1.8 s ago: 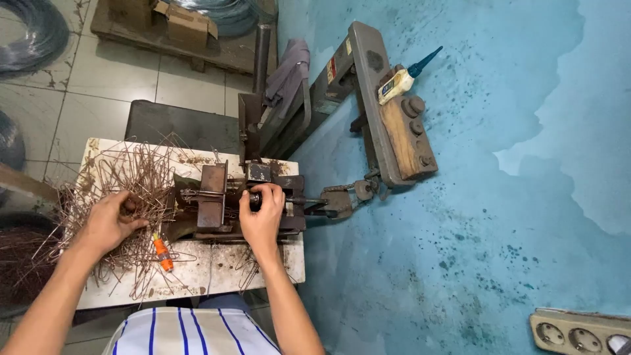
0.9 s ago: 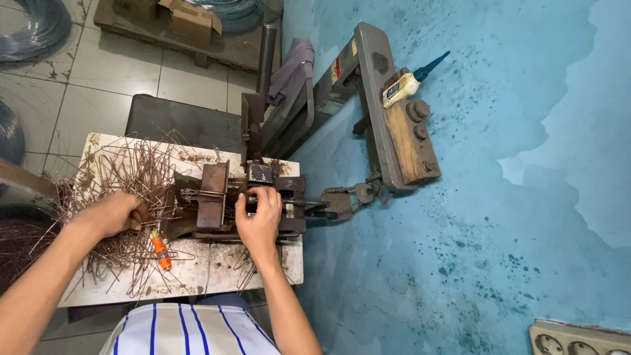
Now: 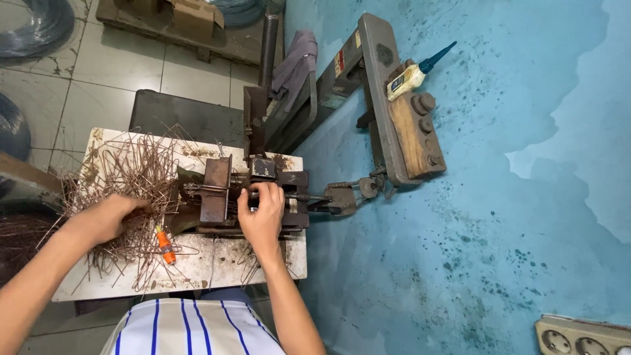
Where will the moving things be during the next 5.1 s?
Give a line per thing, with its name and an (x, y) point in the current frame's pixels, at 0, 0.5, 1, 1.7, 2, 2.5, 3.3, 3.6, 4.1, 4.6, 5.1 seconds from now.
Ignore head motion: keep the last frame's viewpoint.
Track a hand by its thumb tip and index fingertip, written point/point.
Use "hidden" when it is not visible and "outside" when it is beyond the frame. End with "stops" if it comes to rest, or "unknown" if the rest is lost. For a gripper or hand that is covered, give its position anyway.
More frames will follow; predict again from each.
thin bent copper wire: hidden (124, 204) (200, 200) (229, 191) (230, 190) stops
left hand: (119, 226)/(150, 211) (105, 223)/(124, 201) (182, 206)/(189, 193) (215, 214)/(223, 187) (217, 216)/(223, 188) (218, 213)/(228, 190) (229, 218)/(229, 187) (251, 214)/(228, 182) (237, 220)/(242, 188) (237, 223)/(239, 193) (253, 225)/(229, 176)
right hand: (245, 191)/(250, 190) (245, 191)/(249, 191) (219, 205)/(217, 195) (245, 192)/(241, 191) (247, 197)/(239, 192) (253, 197)/(243, 195) (214, 222)/(228, 216) (236, 231)/(254, 213) (320, 194)/(349, 204) (319, 189)/(332, 199) (311, 188)/(329, 197)

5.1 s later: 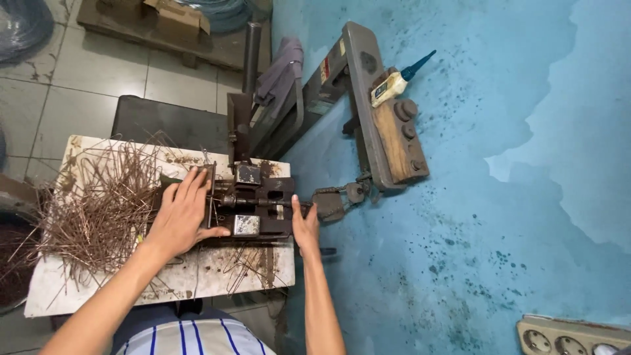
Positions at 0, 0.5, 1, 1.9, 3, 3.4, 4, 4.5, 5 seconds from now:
hinged metal clamp lever: (247, 95) (247, 95) (247, 95) (247, 95) (247, 95) (247, 95) (250, 93) (262, 177) (253, 231)
left hand: (235, 234)/(210, 185) (232, 238)/(213, 180) (232, 237)/(213, 180) (232, 238)/(213, 181) (226, 235)/(212, 179) (225, 238)/(207, 179) (242, 98)/(230, 113) (256, 199)/(260, 165) (233, 250)/(251, 199)
right hand: (294, 196)/(314, 204) (292, 198)/(311, 205) (290, 197)/(313, 205) (284, 200)/(311, 208) (289, 194)/(304, 202) (283, 195)/(308, 205) (286, 195)/(300, 202) (286, 196)/(299, 202) (313, 205)/(305, 197)

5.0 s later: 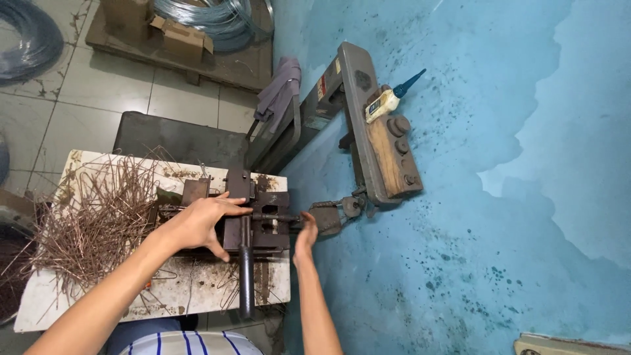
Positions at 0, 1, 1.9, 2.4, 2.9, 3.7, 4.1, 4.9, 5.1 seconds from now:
left hand: (224, 266)/(244, 214) (253, 299)/(243, 299) (255, 297)/(244, 298) (255, 297)/(248, 298) (254, 298)/(246, 299) (253, 300)/(244, 301) (258, 295)/(246, 299) (259, 297)/(246, 302) (253, 302)/(245, 302)
right hand: (308, 220)/(301, 211) (338, 178)/(340, 193) (350, 213)/(347, 220) (284, 257)/(292, 232) (343, 169)/(342, 174) (329, 274)/(325, 268) (327, 171)/(332, 161) (305, 285)/(305, 280) (322, 284)/(319, 280)

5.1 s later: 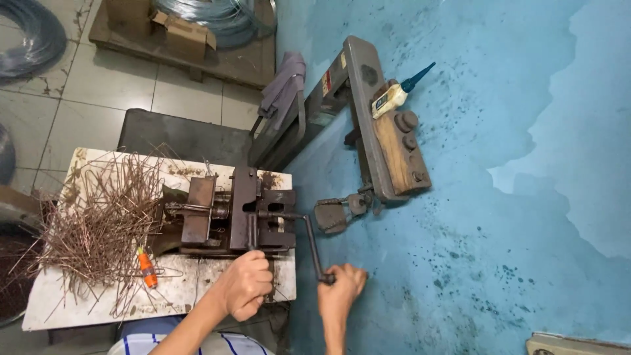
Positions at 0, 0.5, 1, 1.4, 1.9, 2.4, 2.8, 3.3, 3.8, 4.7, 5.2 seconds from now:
hinged metal clamp lever: (251, 245) (250, 248) (252, 245) (251, 146) (250, 109) stops
left hand: (261, 298)/(253, 298) (250, 247)/(259, 209) (228, 252)/(247, 210) (239, 147)/(252, 150) (231, 120)/(231, 135) (223, 186)/(216, 174) (222, 188)/(217, 175) (222, 186)/(215, 174) (199, 155)/(200, 167) (199, 157)/(204, 169) (202, 159)/(206, 170)
right hand: (329, 280)/(326, 276) (330, 257)/(331, 273) (325, 266)/(328, 281) (293, 272)/(296, 265) (312, 218)/(312, 227) (308, 216)/(300, 225) (314, 214)/(308, 222) (323, 214)/(321, 219) (221, 220)/(221, 215) (225, 221)/(220, 216) (227, 221)/(222, 216)

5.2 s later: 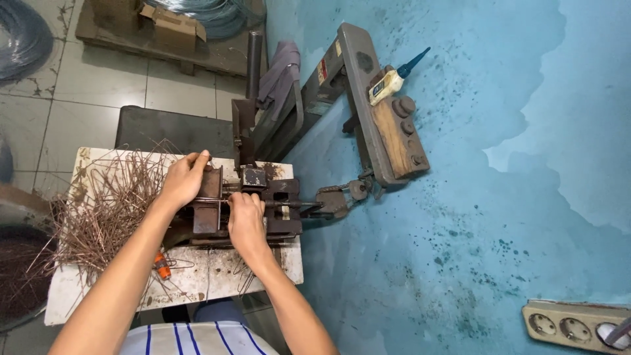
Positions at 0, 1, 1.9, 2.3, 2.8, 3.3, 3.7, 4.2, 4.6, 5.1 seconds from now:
thin bent copper wire: hidden hidden (159, 198) (193, 193) (227, 200) stops
left hand: (207, 152)/(210, 162) (151, 222)/(144, 193) (138, 211)/(154, 200) (175, 194)/(168, 181) (206, 202)/(201, 195) (212, 221)/(220, 200) (213, 228)/(222, 205) (209, 228)/(218, 199) (210, 228)/(219, 201) (208, 233)/(218, 203)
right hand: (234, 211)/(229, 206) (230, 200)/(234, 191) (228, 201)/(230, 193) (225, 198)/(229, 176) (253, 202)/(248, 200) (236, 202)/(229, 198) (251, 205)/(243, 196) (258, 213)/(234, 203) (258, 211)/(235, 204) (240, 210)/(228, 202)

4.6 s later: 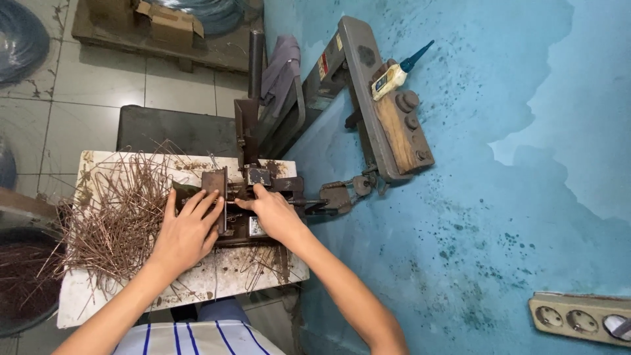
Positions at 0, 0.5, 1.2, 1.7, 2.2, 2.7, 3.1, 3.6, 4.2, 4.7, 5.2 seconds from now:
left hand: (215, 230)/(223, 202) (213, 235)/(222, 204) (236, 229)/(222, 203) (231, 235)/(224, 202) (232, 232)/(231, 202) (234, 235)/(234, 205) (236, 234)/(239, 195) (245, 237)/(224, 184) (251, 233)/(226, 185) stops
right hand: (262, 211)/(239, 205) (245, 211)/(232, 203) (225, 253)/(246, 217) (237, 225)/(230, 209) (243, 215)/(236, 207) (312, 190)/(329, 193) (313, 190)/(318, 197) (300, 195)/(323, 202) (299, 191)/(311, 192) (292, 193)/(309, 196) (295, 194)/(308, 200)

